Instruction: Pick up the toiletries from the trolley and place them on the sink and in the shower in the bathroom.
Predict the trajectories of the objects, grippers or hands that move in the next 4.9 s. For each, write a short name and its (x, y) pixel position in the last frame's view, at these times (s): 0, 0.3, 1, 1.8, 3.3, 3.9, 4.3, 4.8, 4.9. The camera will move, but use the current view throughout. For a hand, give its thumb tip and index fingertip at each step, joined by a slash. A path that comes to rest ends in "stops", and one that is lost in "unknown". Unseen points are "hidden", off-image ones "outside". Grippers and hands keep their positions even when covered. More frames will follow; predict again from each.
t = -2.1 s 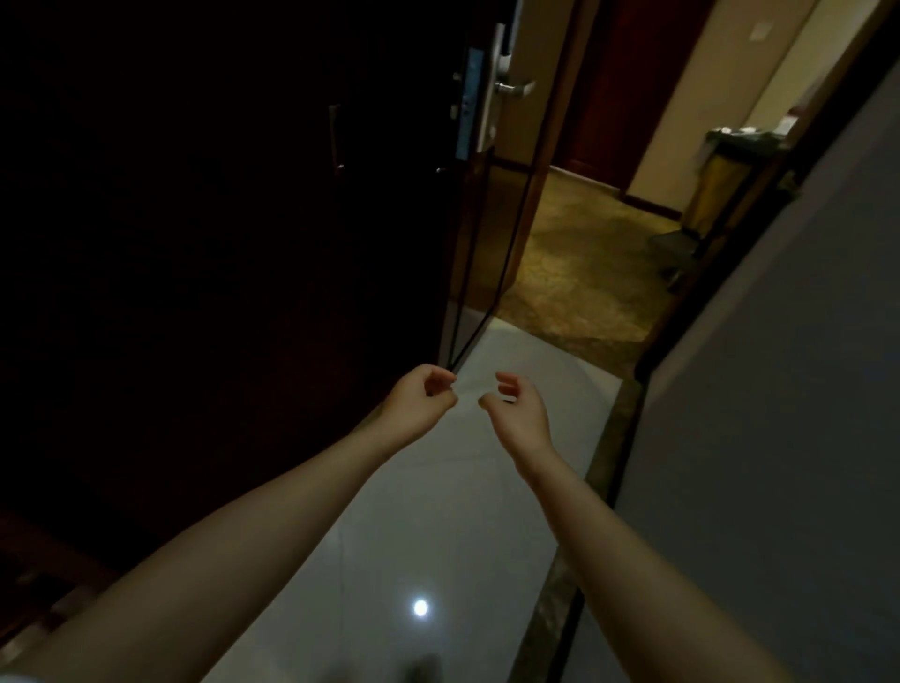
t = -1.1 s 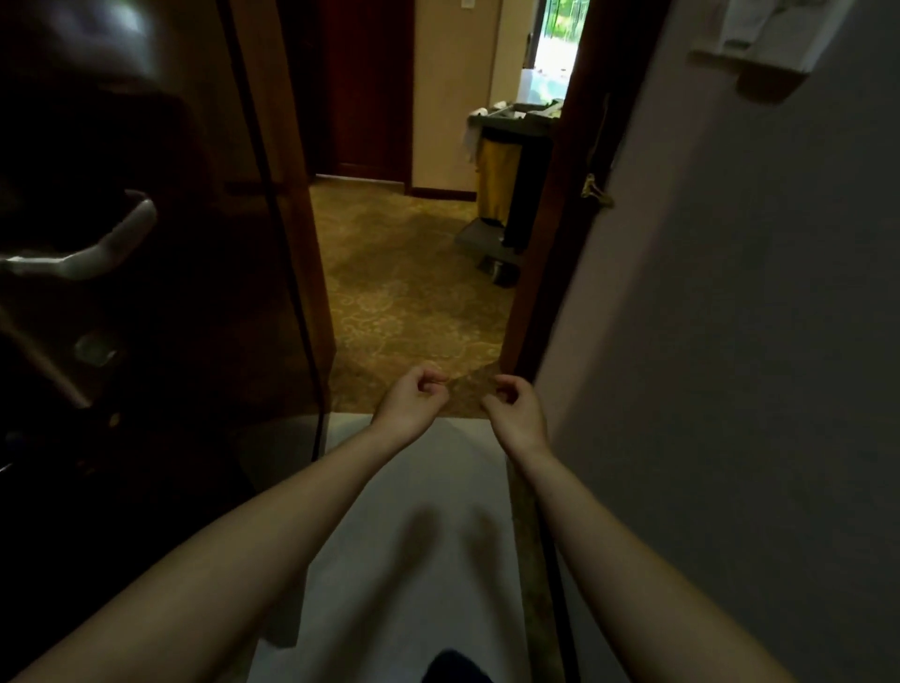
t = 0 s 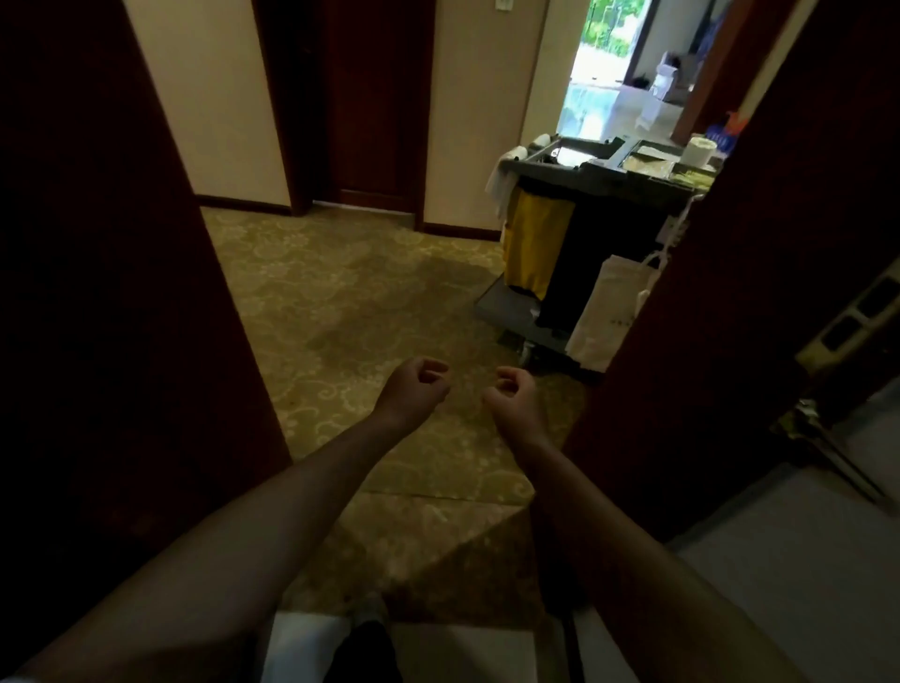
small dark bottle with white label: hidden hidden hidden hidden hidden (731, 176) (739, 167) (757, 167) (760, 164)
small dark bottle with white label: hidden hidden hidden hidden hidden (742, 178) (748, 168) (764, 173) (767, 173)
left hand: (446, 383)/(446, 371) (467, 286)/(468, 278) (554, 204)/(555, 201) (668, 179)/(672, 176) (733, 172)/(735, 165) (732, 175)/(733, 171) (748, 155)/(745, 150) (765, 150)/(775, 163) (771, 150)/(780, 163)
right hand: (483, 389)/(497, 371) (489, 299)/(503, 289) (569, 211)/(581, 207) (676, 187)/(688, 188) (748, 175)/(750, 172) (748, 179)/(743, 176) (759, 155)/(758, 154) (774, 157)/(779, 163) (776, 157)/(780, 163)

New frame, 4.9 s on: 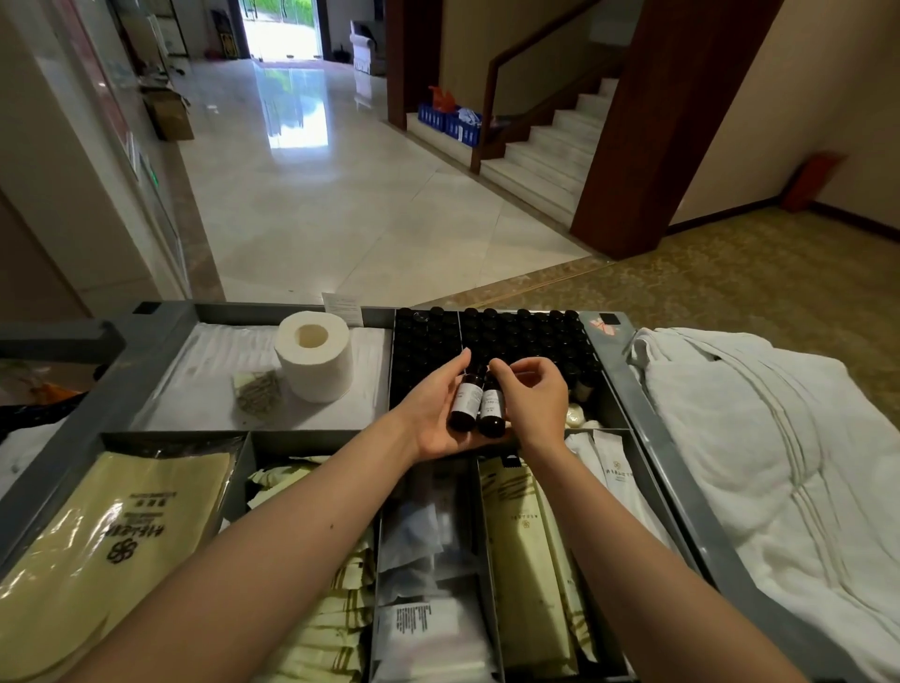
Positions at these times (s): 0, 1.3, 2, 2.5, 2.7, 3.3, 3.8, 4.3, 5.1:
small dark bottle with white label: (467, 399) hidden hidden (485, 370) (520, 419) outside hidden hidden hidden
small dark bottle with white label: (492, 404) (463, 353) (466, 354) (504, 360) (542, 422) outside hidden hidden hidden
small dark bottle with beige label: hidden (502, 370) (502, 375) (531, 394) (566, 456) outside hidden hidden hidden
small dark bottle with beige label: hidden (514, 371) (513, 376) (540, 414) (571, 478) hidden hidden hidden hidden
left hand: (477, 353)/(512, 382) (477, 356)/(460, 341) (481, 354)/(467, 340) (519, 366)/(513, 358) (559, 437)/(565, 439) outside unknown
right hand: (497, 358)/(510, 365) (490, 366)/(508, 359) (492, 374)/(501, 362) (555, 377)/(560, 380) (600, 435)/(598, 442) outside unknown

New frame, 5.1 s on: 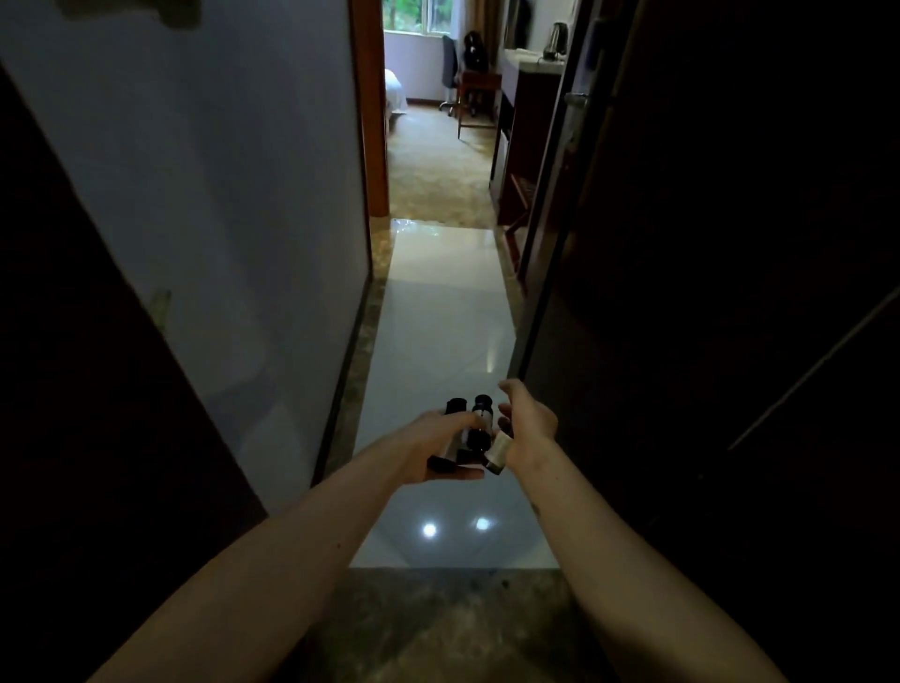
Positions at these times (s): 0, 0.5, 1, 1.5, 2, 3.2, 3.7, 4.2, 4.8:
small dark bottle with white label: (444, 448) (462, 288) (453, 210) (427, 141) (429, 108) (369, 70) (329, 62) (278, 71) (195, 66)
small dark bottle with white label: (458, 427) (468, 278) (458, 203) (431, 137) (432, 105) (372, 69) (329, 60) (277, 69) (193, 63)
small dark bottle with beige label: (480, 424) (480, 276) (475, 205) (447, 143) (446, 108) (386, 73) (338, 61) (282, 66) (199, 62)
small dark bottle with beige label: (499, 449) (495, 289) (484, 208) (454, 145) (452, 110) (389, 74) (341, 62) (285, 67) (202, 63)
left hand: (487, 426)/(483, 426) (482, 266)/(483, 271) (467, 200)/(464, 198) (437, 130)/(436, 134) (437, 95)/(437, 103) (374, 66)/(374, 68) (330, 58)/(329, 57) (277, 66)/(276, 67) (193, 60)/(189, 60)
right hand: (496, 392)/(496, 402) (478, 268)/(477, 271) (469, 202)/(468, 201) (441, 136)/(442, 133) (441, 103)/(441, 103) (382, 72)/(381, 68) (336, 64)/(333, 58) (282, 67)/(275, 65) (201, 64)/(193, 61)

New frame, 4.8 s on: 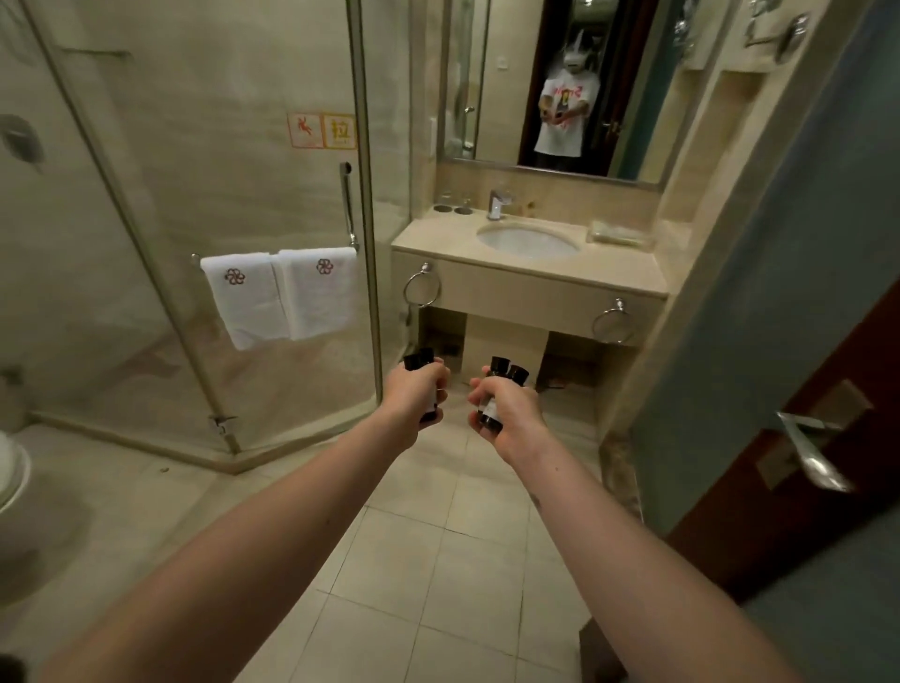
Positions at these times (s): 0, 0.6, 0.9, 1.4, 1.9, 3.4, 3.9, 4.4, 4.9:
small dark bottle with white label: (419, 390) (409, 272) (389, 256) (357, 225) (363, 212) (333, 292) (237, 344) (185, 368) (251, 338)
small dark bottle with white label: (427, 382) (413, 266) (391, 250) (359, 219) (364, 206) (326, 285) (230, 337) (178, 359) (243, 331)
small dark bottle with beige label: (492, 390) (451, 256) (427, 240) (388, 215) (380, 199) (344, 258) (265, 301) (223, 315) (272, 286)
small dark bottle with beige label: (506, 400) (460, 260) (436, 244) (395, 218) (388, 202) (353, 258) (277, 298) (237, 311) (283, 284)
glass shower door: (253, 218) (253, 218) (253, 218) (253, 218) (241, 219) (129, 275) (56, 301) (30, 303) outside
left hand: (445, 378)/(444, 366) (423, 259)/(418, 256) (402, 246)/(396, 243) (366, 215)/(362, 214) (369, 201)/(365, 201) (327, 272)/(320, 280) (233, 314)/(209, 342) (168, 334)/(151, 364) (244, 318)/(235, 327)
right hand: (472, 400)/(478, 375) (442, 264)/(438, 249) (420, 248)/(414, 237) (382, 218)/(379, 212) (378, 203)/(371, 198) (354, 265)/(334, 267) (280, 309)/(251, 311) (233, 322)/(207, 325) (278, 296)/(259, 288)

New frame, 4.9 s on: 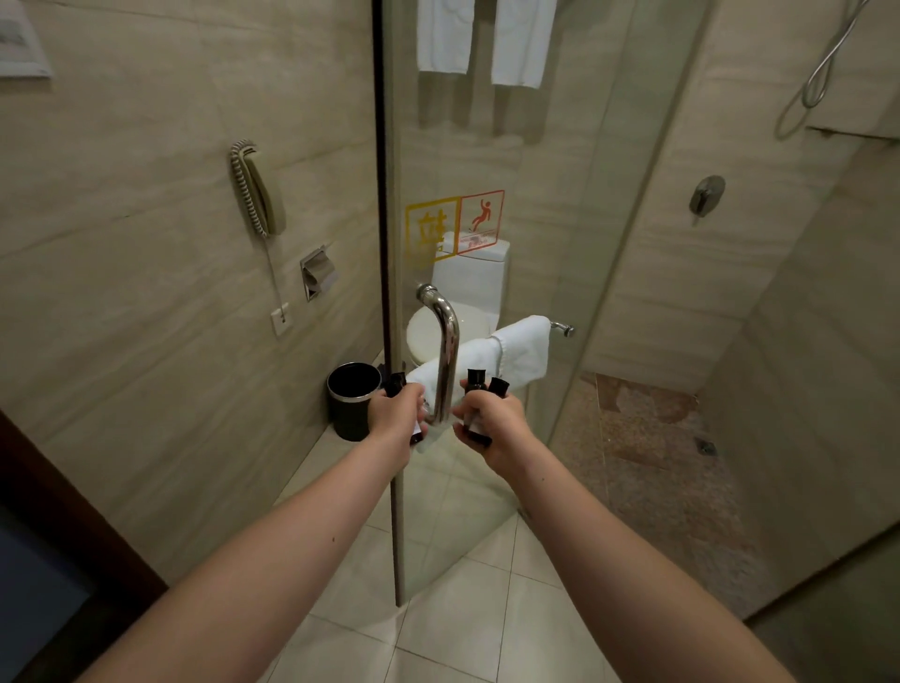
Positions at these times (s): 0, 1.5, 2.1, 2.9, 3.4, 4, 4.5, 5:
small dark bottle with white label: (405, 414) (745, 335) (729, 267) (784, 196) (817, 140) (846, 109) (842, 118) (839, 120)
small dark bottle with white label: (409, 403) (756, 326) (740, 261) (794, 191) (827, 135) (859, 103) (855, 112) (851, 119)
small dark bottle with beige label: (472, 401) (814, 324) (779, 256) (824, 187) (852, 133) (878, 101) (873, 108) (865, 118)
small dark bottle with beige label: (488, 413) (828, 344) (788, 269) (831, 197) (858, 142) (886, 109) (885, 115) (879, 122)
left hand: (421, 396)/(417, 395) (779, 314)/(765, 324) (754, 249)/(746, 258) (805, 181)/(800, 186) (839, 125)/(837, 132) (871, 93)/(865, 95) (866, 104)/(861, 103) (863, 110)/(861, 107)
right hand: (461, 415)/(459, 390) (804, 316)/(802, 318) (773, 251)/(773, 252) (818, 184)/(819, 185) (848, 129)/(845, 132) (874, 97)/(874, 98) (871, 106)/(874, 103) (861, 116)/(865, 114)

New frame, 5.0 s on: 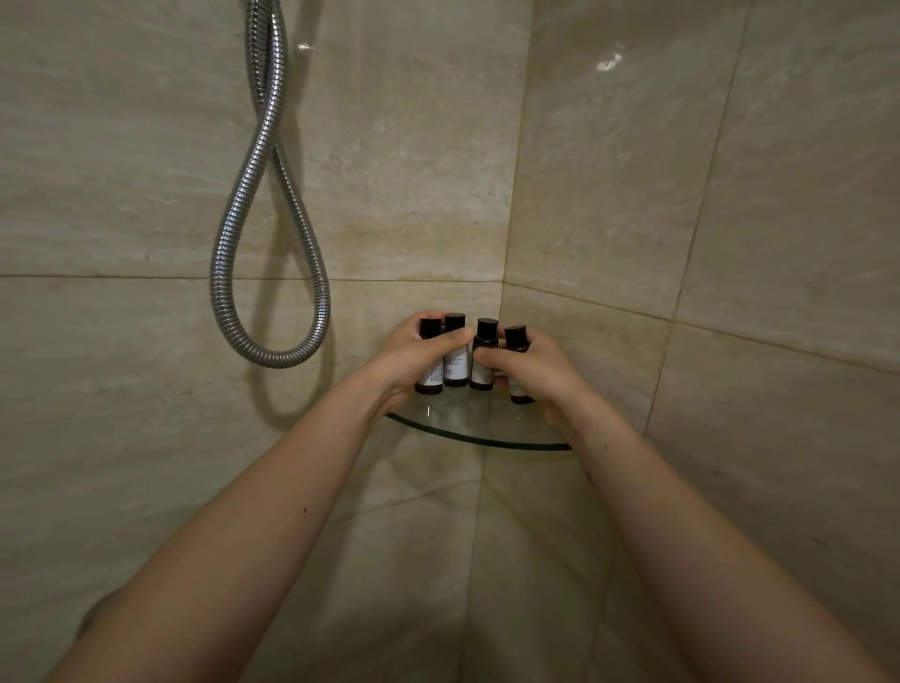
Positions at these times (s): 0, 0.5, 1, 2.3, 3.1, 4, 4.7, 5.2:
left hand: (470, 335)/(462, 323) (465, 343)/(468, 320) (472, 326)/(463, 309) (438, 384)/(422, 342) (441, 380)/(423, 338) (439, 378)/(423, 334) (443, 381)/(425, 333) (450, 383)/(397, 324)
right hand: (474, 353)/(479, 339) (483, 374)/(482, 348) (480, 371)/(481, 342) (513, 392)/(529, 348) (509, 383)/(528, 338) (502, 372)/(521, 332) (499, 371)/(521, 332) (505, 375)/(537, 327)

